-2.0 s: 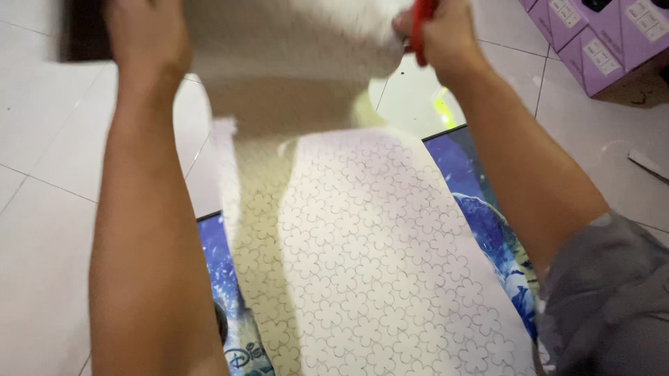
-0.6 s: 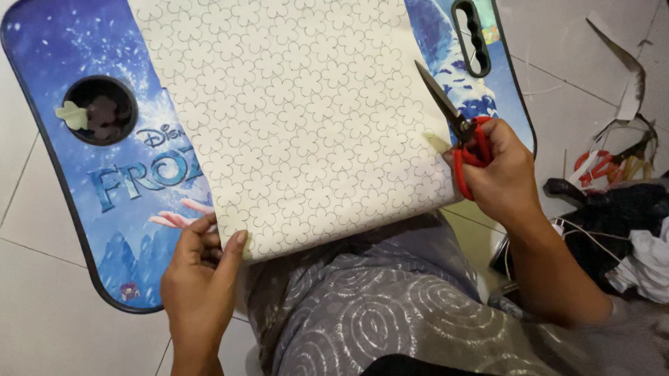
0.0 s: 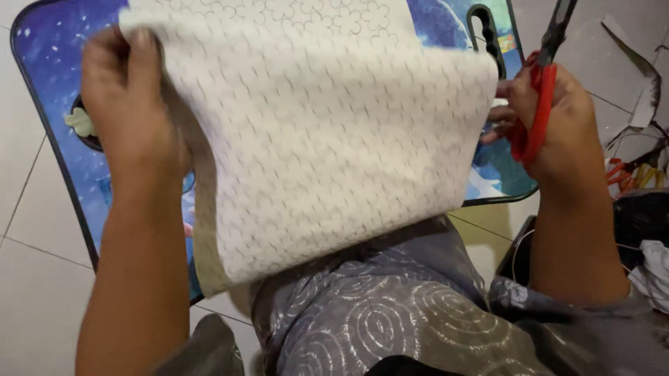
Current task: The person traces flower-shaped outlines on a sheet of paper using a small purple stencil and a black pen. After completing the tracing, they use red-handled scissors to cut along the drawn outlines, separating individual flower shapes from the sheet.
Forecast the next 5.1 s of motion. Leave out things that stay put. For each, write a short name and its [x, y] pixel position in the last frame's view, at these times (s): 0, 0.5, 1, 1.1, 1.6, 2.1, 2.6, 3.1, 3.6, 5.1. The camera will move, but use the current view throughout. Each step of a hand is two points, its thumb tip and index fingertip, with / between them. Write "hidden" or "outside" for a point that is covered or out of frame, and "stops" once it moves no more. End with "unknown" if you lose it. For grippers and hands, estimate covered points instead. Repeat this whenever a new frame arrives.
white sheet with traced flower outlines: [329, 136] [332, 153] [314, 134] [311, 128] [322, 122] [308, 125] [298, 129] [328, 138] [330, 135] [318, 140]
red-handled scissors: [546, 63] [480, 81] [515, 66] [532, 81] [449, 228] [421, 260] [410, 274] [463, 194] [409, 285] [378, 255]
left hand: [145, 43]/[140, 34] [148, 16]/[141, 26] [347, 263]/[319, 217] [347, 259]/[318, 213] [357, 246]/[333, 201] [338, 263]/[336, 244] [331, 270]/[329, 250] [359, 256]/[356, 228] [348, 267]/[353, 240] [339, 278]/[351, 263]
right hand: [518, 80]/[517, 73] [446, 120]/[470, 101] [487, 90]/[517, 70] [495, 102]/[523, 84] [448, 246]/[453, 223] [423, 247]/[429, 222] [416, 252]/[421, 234] [460, 210]/[473, 188] [422, 291]/[426, 263] [392, 265]/[391, 206]

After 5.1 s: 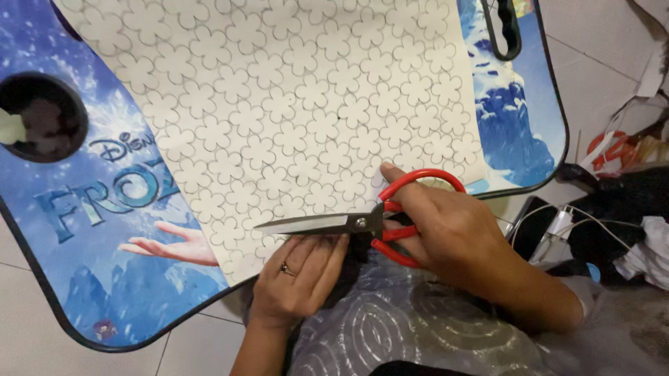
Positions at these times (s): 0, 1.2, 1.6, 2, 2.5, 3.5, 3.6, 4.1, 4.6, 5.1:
white sheet with traced flower outlines: [303, 104] [292, 86] [288, 77] [282, 69] [293, 107] [299, 137] [299, 136] [294, 147] [303, 165] [295, 179]
red-handled scissors: [371, 222] [338, 141] [330, 120] [329, 101] [347, 151] [349, 259] [350, 260] [351, 267] [424, 198] [603, 185]
left hand: [331, 248]/[343, 233] [346, 249]/[351, 238] [350, 239]/[352, 219] [334, 233]/[344, 207] [346, 296]/[353, 271] [306, 201]/[320, 160] [319, 198]/[328, 158] [267, 220]/[261, 192] [217, 298]/[172, 295] [211, 290]/[169, 287]
right hand: [385, 233]/[384, 171] [356, 154]/[348, 87] [348, 139]/[340, 67] [353, 116]/[340, 57] [373, 163]/[353, 107] [385, 249]/[383, 234] [384, 250]/[385, 240] [379, 251]/[389, 241] [419, 226]/[418, 194] [605, 228]/[603, 199]

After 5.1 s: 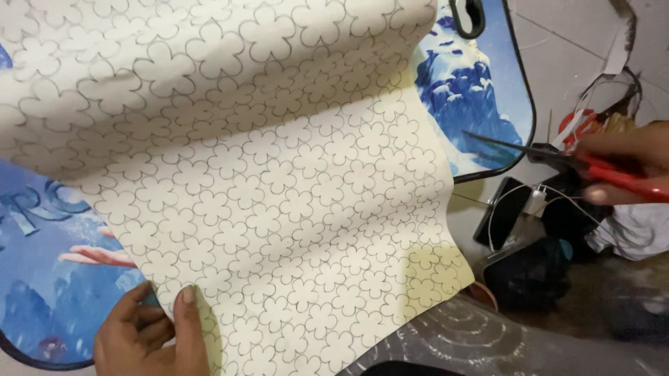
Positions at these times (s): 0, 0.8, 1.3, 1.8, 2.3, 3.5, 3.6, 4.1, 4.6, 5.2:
white sheet with traced flower outlines: [272, 172] [234, 173] [166, 142] [181, 138] [180, 148] [176, 153] [175, 153] [175, 155] stops
red-handled scissors: [575, 164] [496, 200] [377, 235] [371, 234] [364, 238] [360, 247] [360, 246] [361, 247] [365, 240] [363, 228]
left hand: [189, 292]/[143, 292] [95, 269]/[70, 251] [66, 268]/[37, 258] [304, 231]/[327, 220] [314, 233]/[327, 230] [310, 239]/[319, 232] [309, 239]/[320, 233] [307, 240]/[321, 233] [302, 238]/[318, 230] [301, 238]/[316, 233]
right hand: [577, 206]/[575, 178] [518, 237]/[518, 208] [384, 264]/[393, 253] [380, 265]/[372, 254] [366, 270]/[358, 253] [361, 282]/[352, 255] [361, 280]/[369, 263] [366, 281]/[379, 264] [369, 278]/[379, 260] [370, 268]/[374, 243]

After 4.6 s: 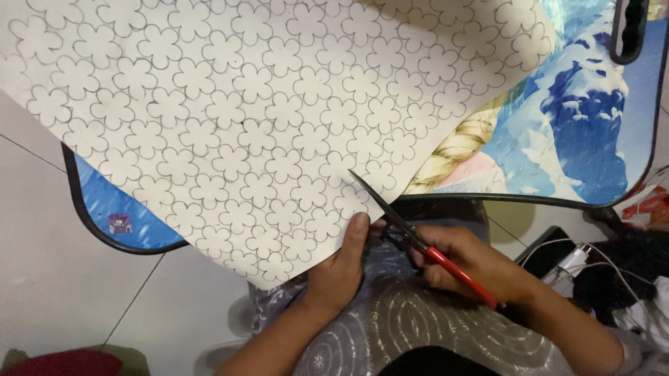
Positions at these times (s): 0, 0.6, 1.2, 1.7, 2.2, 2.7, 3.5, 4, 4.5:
white sheet with traced flower outlines: [272, 104] [269, 107] [267, 110] [269, 102] [273, 101] [277, 95] [273, 96] [269, 91] [270, 89]
red-handled scissors: [420, 243] [419, 231] [421, 233] [420, 240] [408, 234] [395, 234] stops
left hand: [361, 221]/[375, 219] [363, 221]/[375, 221] [401, 284]/[382, 282] [336, 229]/[347, 207] [336, 235]/[347, 202] [343, 235]/[360, 200] [350, 230]/[364, 197] [347, 234]/[364, 205] [347, 237]/[363, 207]
right hand: [419, 280]/[424, 268] [420, 271]/[423, 250] [421, 271]/[429, 249] [433, 272]/[416, 260] [412, 265]/[398, 251] [408, 265]/[389, 268] [398, 264]/[378, 271] [391, 254]/[382, 269] [398, 256]/[382, 270]

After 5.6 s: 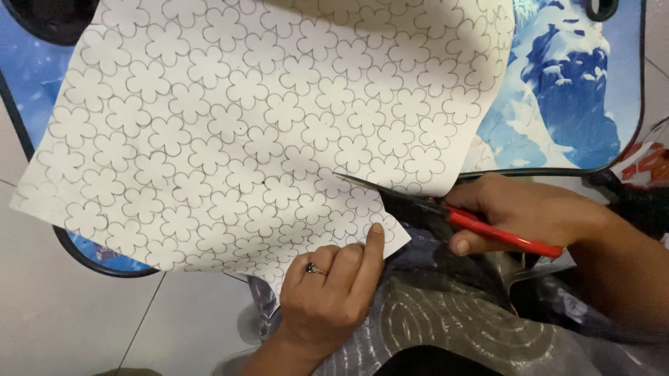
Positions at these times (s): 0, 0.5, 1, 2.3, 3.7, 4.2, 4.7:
white sheet with traced flower outlines: [282, 125] [282, 126] [285, 121] [295, 123] [297, 119] [298, 116] [301, 109]
red-handled scissors: [441, 211] [441, 208] [448, 207] [421, 220] [414, 216] [425, 212] [433, 202]
left hand: [360, 256]/[373, 226] [360, 253]/[375, 228] [368, 253]/[380, 229] [381, 255]/[390, 238] [385, 263]/[391, 245] [390, 265]/[394, 246] [393, 262]/[395, 245]
right hand: [451, 254]/[479, 236] [448, 248]/[469, 231] [453, 245]/[480, 228] [428, 250]/[413, 244] [421, 241]/[416, 249] [433, 248]/[429, 232] [443, 238]/[480, 228]

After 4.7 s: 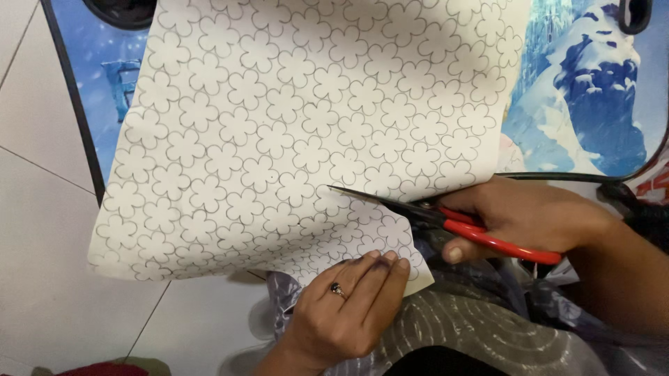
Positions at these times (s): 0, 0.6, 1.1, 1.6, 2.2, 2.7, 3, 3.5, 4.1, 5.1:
white sheet with traced flower outlines: [319, 125] [319, 123] [318, 118] [321, 121] [324, 115] [329, 111] [331, 109] [333, 108] [340, 98] [344, 55]
red-handled scissors: [437, 218] [440, 218] [416, 226] [415, 229] [424, 223] [435, 216] [439, 212] [443, 214] [414, 216] [393, 227]
left hand: [397, 274]/[401, 258] [389, 275]/[387, 265] [398, 289]/[393, 276] [398, 288]/[393, 276] [394, 291]/[390, 288] [400, 300]/[400, 290] [409, 292]/[403, 287] [403, 299]/[402, 291] [403, 319]/[394, 310] outside
right hand: [445, 254]/[481, 247] [443, 257]/[482, 242] [426, 255]/[421, 250] [420, 262]/[416, 257] [430, 260]/[441, 247] [441, 250]/[479, 243] [445, 250]/[488, 236] [454, 256]/[487, 233] [426, 253]/[440, 241] [394, 263]/[409, 242]

